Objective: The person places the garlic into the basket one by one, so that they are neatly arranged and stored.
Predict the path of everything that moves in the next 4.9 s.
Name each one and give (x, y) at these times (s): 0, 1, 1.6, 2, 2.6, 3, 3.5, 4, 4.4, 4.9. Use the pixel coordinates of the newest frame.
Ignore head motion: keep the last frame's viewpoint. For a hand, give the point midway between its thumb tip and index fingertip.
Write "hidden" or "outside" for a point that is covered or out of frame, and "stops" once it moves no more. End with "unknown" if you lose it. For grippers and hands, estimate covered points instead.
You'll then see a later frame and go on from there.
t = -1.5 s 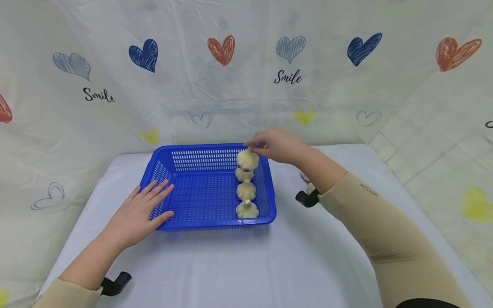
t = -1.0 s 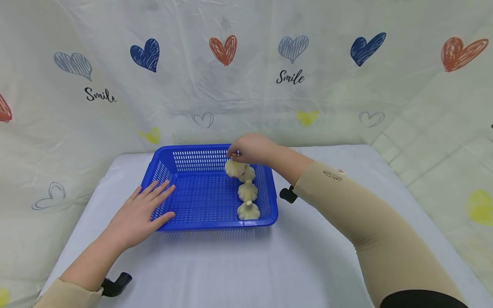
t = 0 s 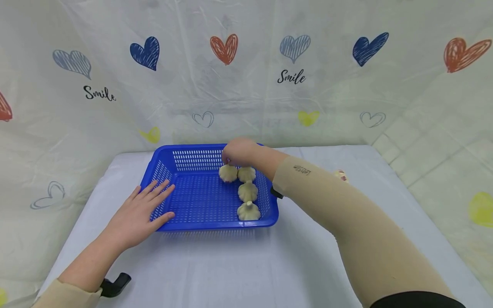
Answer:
white garlic bulb: (319, 192) (319, 192) (319, 192) (319, 192) (319, 192) (319, 192) (318, 192) (312, 197) (310, 198) (308, 200)
right hand: (233, 165) (232, 164) (241, 154) (265, 157) (315, 178) (331, 186) (330, 191) (323, 196) (321, 198) (318, 200)

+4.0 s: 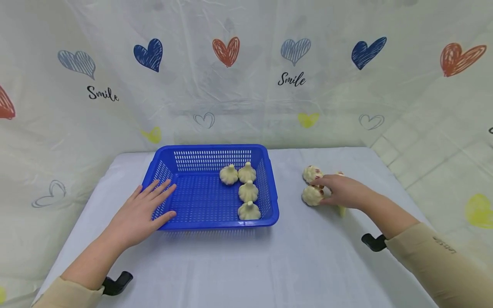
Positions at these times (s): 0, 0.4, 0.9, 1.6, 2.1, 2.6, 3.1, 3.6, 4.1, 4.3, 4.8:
right hand: (323, 196) (321, 199) (317, 201) (316, 200) (313, 201) (313, 201) (317, 193) (320, 195) (319, 195) (318, 192) (315, 183)

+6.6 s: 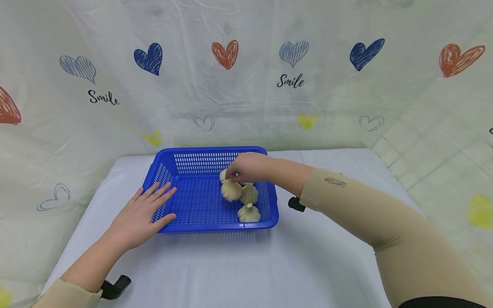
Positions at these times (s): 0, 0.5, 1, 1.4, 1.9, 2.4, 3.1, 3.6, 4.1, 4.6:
white garlic bulb: (339, 210) (339, 210) (339, 210) (339, 210) (339, 210) (339, 210) (339, 210) (342, 200) (341, 205) (326, 208)
right hand: (235, 182) (232, 185) (231, 186) (233, 181) (251, 174) (293, 181) (347, 195) (348, 203) (346, 207) (332, 208)

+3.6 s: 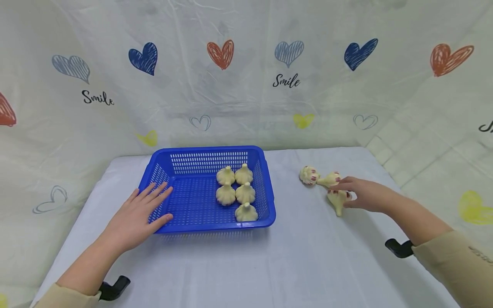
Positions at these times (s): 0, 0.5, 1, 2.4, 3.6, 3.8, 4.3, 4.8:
white garlic bulb: (338, 198) (337, 202) (322, 205) (311, 205) (311, 205) (309, 199) (291, 180) (253, 181)
right hand: (343, 201) (342, 205) (329, 206) (320, 203) (321, 198) (321, 191) (304, 172) (264, 172)

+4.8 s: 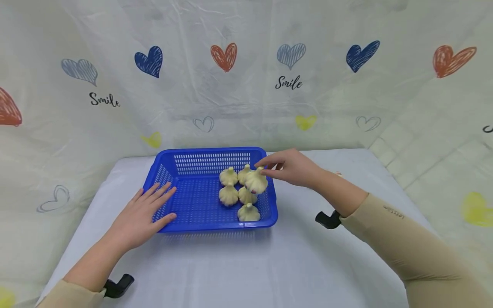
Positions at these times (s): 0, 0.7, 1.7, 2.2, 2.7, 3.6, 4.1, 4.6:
white garlic bulb: (256, 181) (229, 200) (227, 214) stops
right hand: (267, 173) (235, 194) (232, 208) (231, 207) (237, 196) (290, 176) (327, 176) (330, 178)

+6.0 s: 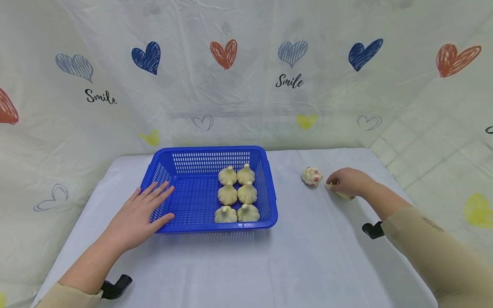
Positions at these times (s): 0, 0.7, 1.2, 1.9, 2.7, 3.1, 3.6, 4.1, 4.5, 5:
white garlic bulb: (344, 191) (334, 181) (299, 165) (245, 158) (209, 164) (204, 171) (208, 177) (208, 178) (204, 177) (204, 177)
right hand: (336, 188) (331, 174) (301, 157) (244, 148) (209, 155) (207, 161) (210, 169) (212, 168) (212, 164) (221, 151)

